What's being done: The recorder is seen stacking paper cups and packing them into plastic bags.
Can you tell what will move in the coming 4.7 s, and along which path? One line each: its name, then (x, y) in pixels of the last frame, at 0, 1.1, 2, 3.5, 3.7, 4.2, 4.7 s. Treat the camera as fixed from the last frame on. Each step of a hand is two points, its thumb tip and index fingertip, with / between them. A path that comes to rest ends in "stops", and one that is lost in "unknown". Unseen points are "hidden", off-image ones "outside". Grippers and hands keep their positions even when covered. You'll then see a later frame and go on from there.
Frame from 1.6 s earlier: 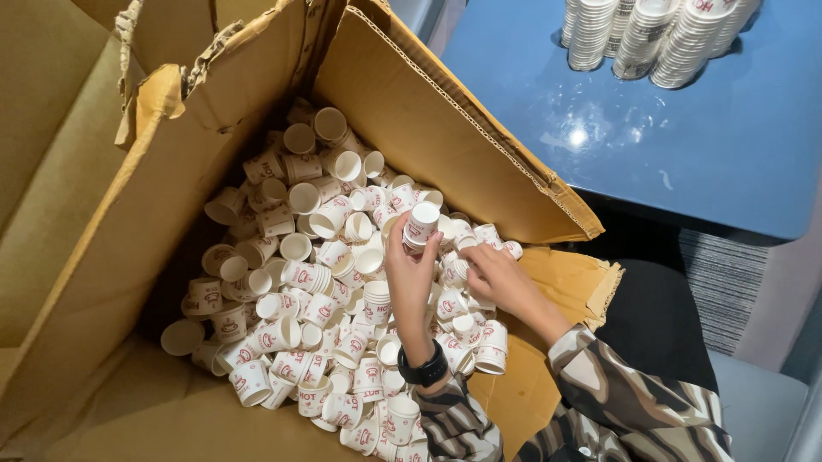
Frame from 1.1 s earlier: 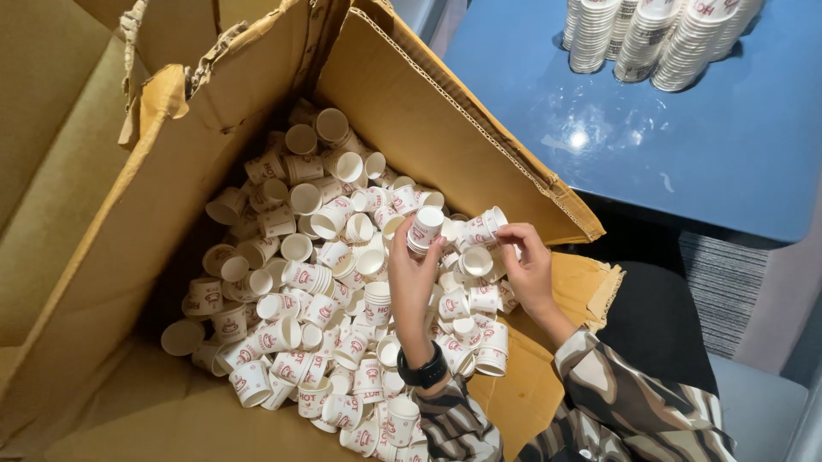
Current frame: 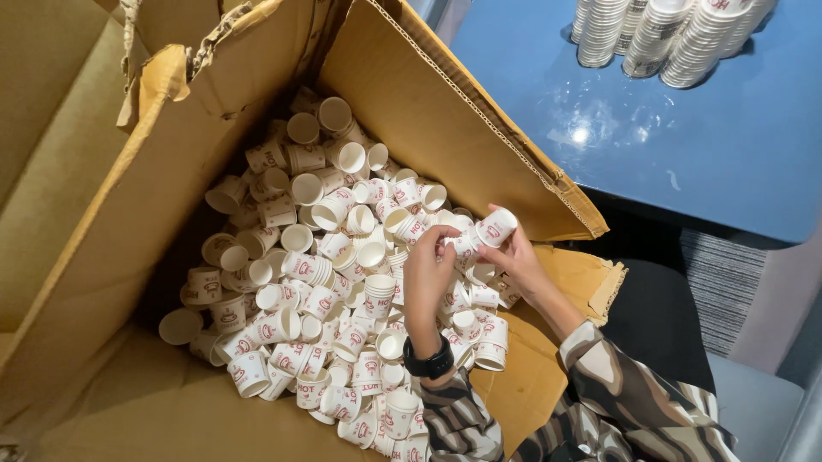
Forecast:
stack of nested paper cups: (460, 246) (455, 232) (447, 240) (447, 233) (471, 237) (431, 234) (427, 233)
small bunch of white paper cups: (495, 228) (500, 230) (488, 238) (514, 229) (495, 226) hidden hidden
left hand: (449, 246)/(453, 233) (452, 239)/(449, 222) (445, 232)/(442, 216) (465, 246)/(448, 220) (484, 253)/(468, 220) (457, 240)/(433, 218) (450, 238)/(427, 215)
right hand: (482, 247)/(490, 209) (502, 234)/(497, 222) (496, 239)/(482, 224) (505, 238)/(527, 227) (489, 237)/(512, 222) (494, 252)/(479, 242) (488, 314)/(460, 293)

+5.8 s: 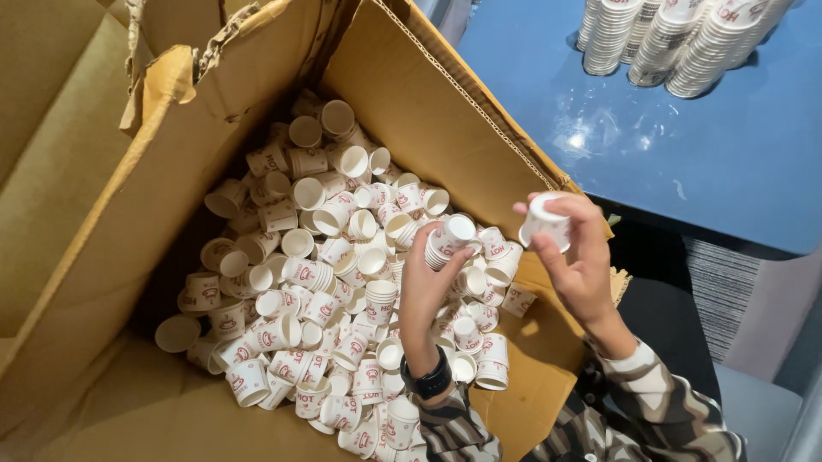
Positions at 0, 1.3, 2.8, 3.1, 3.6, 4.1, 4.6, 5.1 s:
stack of nested paper cups: (448, 241) (415, 247) (460, 256) (464, 253) (436, 241) (441, 244) stops
white paper cup with red print: hidden (515, 294) (480, 237) (468, 240) hidden hidden hidden hidden
left hand: (468, 251)/(449, 227) (450, 254)/(427, 235) (478, 262)/(459, 246) (481, 264)/(457, 226) (460, 247)/(438, 229) (467, 254)/(448, 232) stops
right hand: (530, 240)/(544, 207) (504, 328)/(484, 299) (476, 251)/(486, 226) (477, 254)/(470, 228) (488, 304)/(486, 290) (515, 319)/(504, 306) (527, 276)/(512, 254) (526, 279)/(514, 259)

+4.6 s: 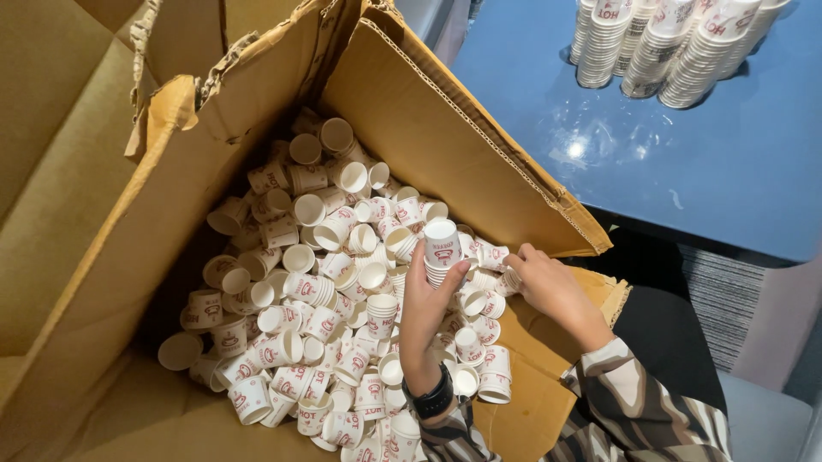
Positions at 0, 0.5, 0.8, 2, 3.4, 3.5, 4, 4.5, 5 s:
stack of nested paper cups: (442, 250) (441, 251) (436, 251) (489, 284) (471, 298) (478, 302) (466, 298) (432, 264) (433, 264)
white paper cup with red print: (510, 281) (511, 281) (518, 257) (510, 260) hidden hidden hidden hidden hidden
left hand: (466, 263)/(450, 242) (466, 264)/(448, 240) (461, 261)/(443, 238) (503, 308)/(488, 256) (484, 317)/(463, 282) (495, 323)/(475, 286) (482, 316)/(461, 280) (457, 273)/(432, 246) (458, 275)/(434, 245)
right hand: (523, 282)/(508, 261) (523, 285)/(510, 265) (515, 268)/(514, 237) (498, 287)/(514, 231) (511, 298)/(480, 248) (513, 307)/(469, 260) (511, 292)/(480, 266) (463, 317)/(464, 277) (495, 269)/(510, 230)

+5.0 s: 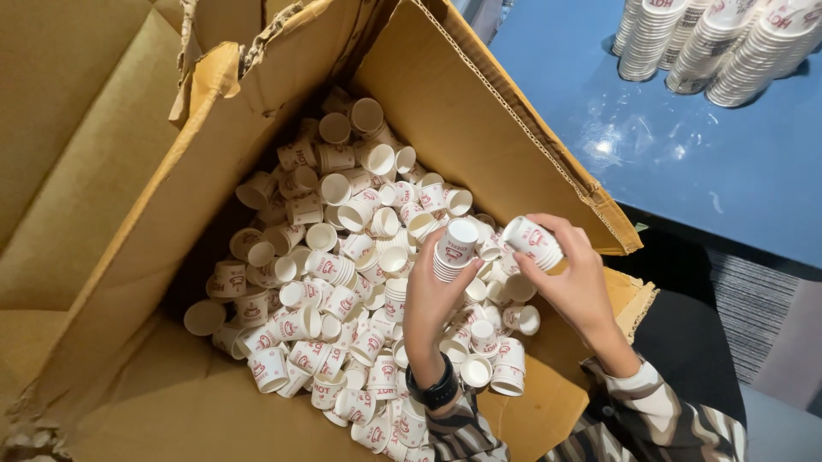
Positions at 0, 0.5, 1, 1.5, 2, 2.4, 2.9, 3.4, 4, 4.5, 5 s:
stack of nested paper cups: (455, 250) (459, 253) (494, 262) (449, 241) (468, 247) (493, 255) (473, 249) (500, 260) (483, 259) (432, 246) (497, 282)
white paper cup with red print: hidden hidden hidden hidden (610, 219) (509, 239) hidden hidden hidden hidden hidden
white paper cup with red print: hidden hidden hidden hidden hidden hidden hidden (555, 229) (495, 248) hidden hidden
white paper cup with red print: hidden hidden hidden hidden hidden hidden hidden hidden hidden (471, 304) (527, 257)
left hand: (480, 263)/(457, 231) (485, 265)/(461, 231) (516, 285)/(496, 238) (480, 255)/(447, 222) (495, 266)/(466, 227) (510, 275)/(486, 234) (495, 268)/(465, 231) (520, 278)/(494, 231) (500, 279)/(472, 237) (460, 260)/(435, 231) (502, 313)/(490, 272)
right hand: (519, 259)/(537, 219) (530, 261)/(565, 216) (519, 264)/(535, 228) (509, 349)/(491, 317) (591, 227)/(598, 205) (512, 276)/(509, 247) (518, 327)/(510, 306) (545, 256)/(566, 212) (511, 290)/(509, 242) (485, 322)/(467, 291) (543, 280)/(514, 237)

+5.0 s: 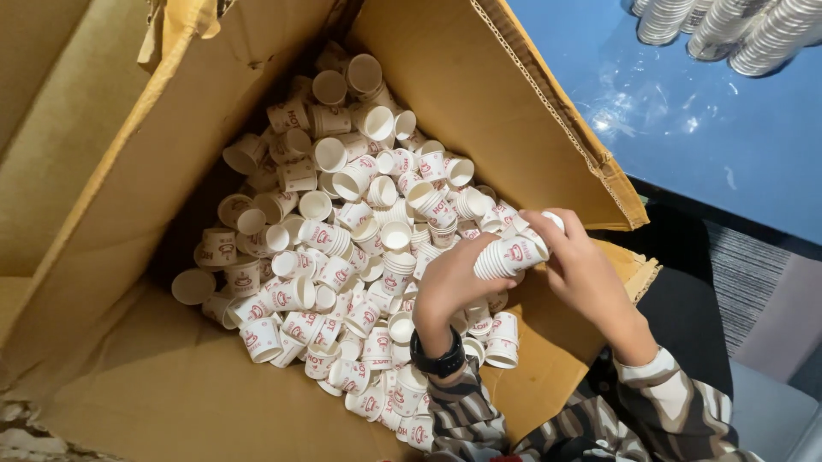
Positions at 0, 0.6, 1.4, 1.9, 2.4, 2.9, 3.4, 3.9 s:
stack of nested paper cups: (509, 255) (452, 216) (494, 229) (477, 218) (448, 205) (484, 227) (440, 196) (452, 199)
white paper cup with red print: hidden hidden (528, 176) (486, 204) hidden hidden hidden hidden
white paper cup with red print: hidden hidden hidden hidden hidden (531, 177) (443, 172) hidden
left hand: (512, 287)/(501, 245) (476, 241)/(444, 204) (507, 246)/(479, 211) (495, 243)/(470, 211) (479, 223)/(451, 200) (500, 249)/(474, 221) (475, 225)/(450, 201) (474, 231)/(451, 203)
right hand: (557, 256)/(533, 209) (513, 254)/(509, 196) (530, 196)/(517, 161) (508, 251)/(505, 191) (477, 295)/(473, 270) (536, 192)/(550, 166) (490, 239)/(501, 199) (448, 302)/(446, 273)

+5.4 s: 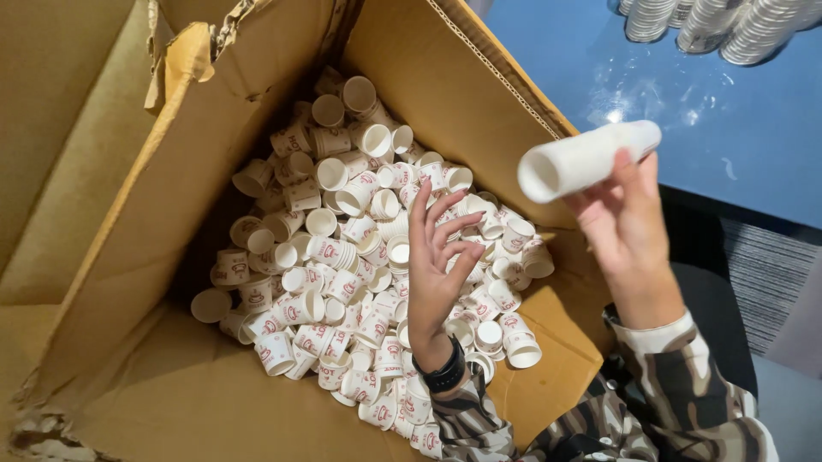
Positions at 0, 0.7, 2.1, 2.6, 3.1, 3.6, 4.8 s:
stack of nested paper cups: (587, 160) (724, 80) (696, 79) (696, 79) (696, 79) (595, 62) (737, 20)
loosely nested paper cups: hidden hidden (508, 254) (688, 85) (572, 36) hidden hidden
left hand: (480, 246)/(429, 183) (463, 237)/(442, 198) (456, 230)/(451, 203) (451, 226)/(445, 199) (451, 227)/(443, 200) (447, 231)/(443, 200) (445, 217)/(440, 194)
right hand: (625, 151)/(628, 127) (685, 133)/(738, 88) (501, 283)/(490, 265) (703, 98)/(741, 60) (759, 36)/(775, 10) (543, 92)/(558, 62) (675, 21)/outside

